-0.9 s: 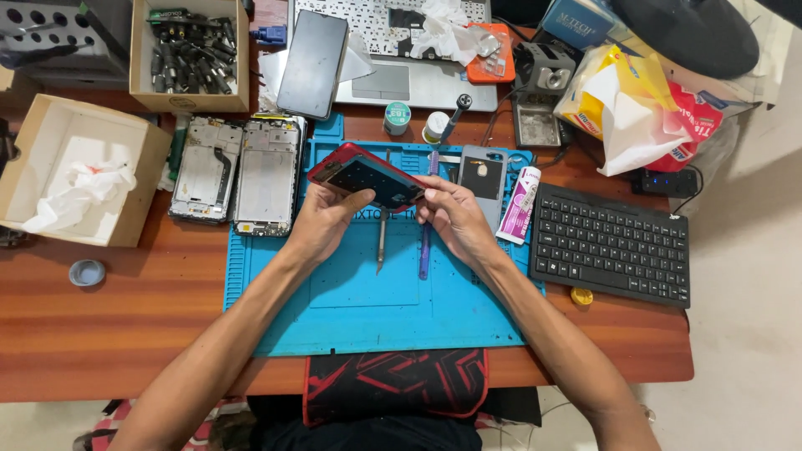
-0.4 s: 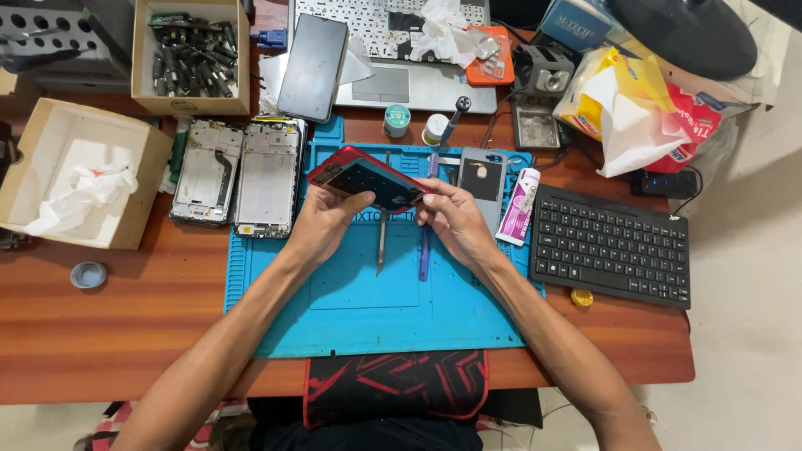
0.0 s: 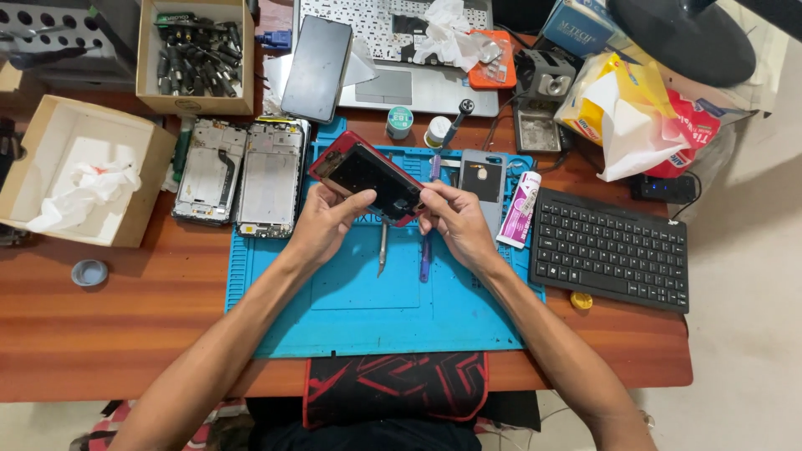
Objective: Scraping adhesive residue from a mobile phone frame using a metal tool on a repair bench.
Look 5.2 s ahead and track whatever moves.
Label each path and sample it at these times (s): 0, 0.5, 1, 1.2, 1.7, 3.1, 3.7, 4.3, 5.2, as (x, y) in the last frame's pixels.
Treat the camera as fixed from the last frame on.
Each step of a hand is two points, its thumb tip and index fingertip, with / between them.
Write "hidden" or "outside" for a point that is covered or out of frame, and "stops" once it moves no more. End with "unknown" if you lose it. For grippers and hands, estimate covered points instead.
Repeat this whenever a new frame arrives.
red phone frame: (367, 179) (372, 181) (374, 180) (373, 180) (375, 183) (364, 173) (336, 163) (374, 209) (368, 229)
metal scraping knife: (382, 246) (382, 246) (382, 246) (382, 246) (382, 246) (382, 246) (382, 246) (408, 200) hidden
left hand: (375, 194)/(377, 175) (380, 196)/(382, 191) (383, 197)/(380, 191) (377, 197)/(381, 184) (379, 199)/(384, 177) (367, 181)/(367, 165) (323, 158)/(336, 141) (376, 185)/(384, 198) (371, 209)/(376, 221)
right hand: (421, 193)/(410, 182) (425, 192)/(414, 183) (429, 196)/(417, 182) (429, 192)/(417, 180) (430, 193)/(418, 179) (427, 196)/(409, 175) (387, 235)/(383, 222) (402, 221)/(407, 211) (442, 207)/(477, 169)

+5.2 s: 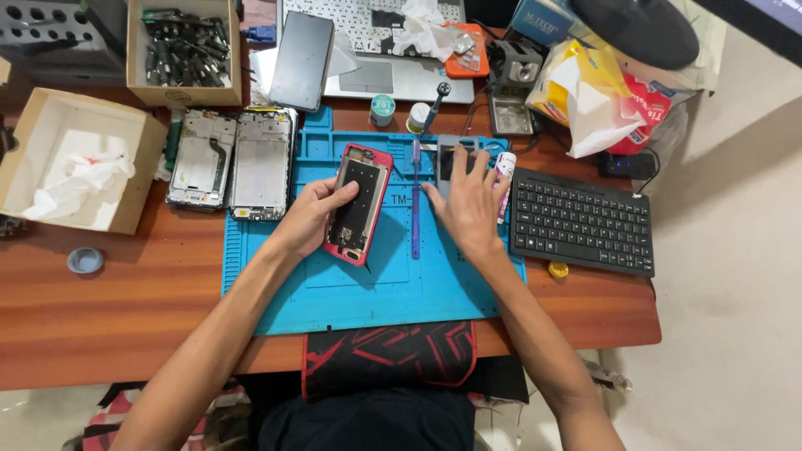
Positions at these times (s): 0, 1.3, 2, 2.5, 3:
gray phone back cover: (451, 165) (458, 180) (535, 189) (546, 202) (546, 202)
white and purple glue tube: (504, 183) (504, 183) (504, 183) (491, 186) (480, 159)
left hand: (360, 184)/(366, 195) (358, 182)/(363, 191) (354, 178)/(361, 187) (352, 176)/(360, 183) (349, 172)/(362, 179)
right hand: (427, 186)/(457, 149) (441, 185)/(467, 143) (518, 185)/(555, 154) (482, 173)/(501, 151) (474, 145)/(493, 123)

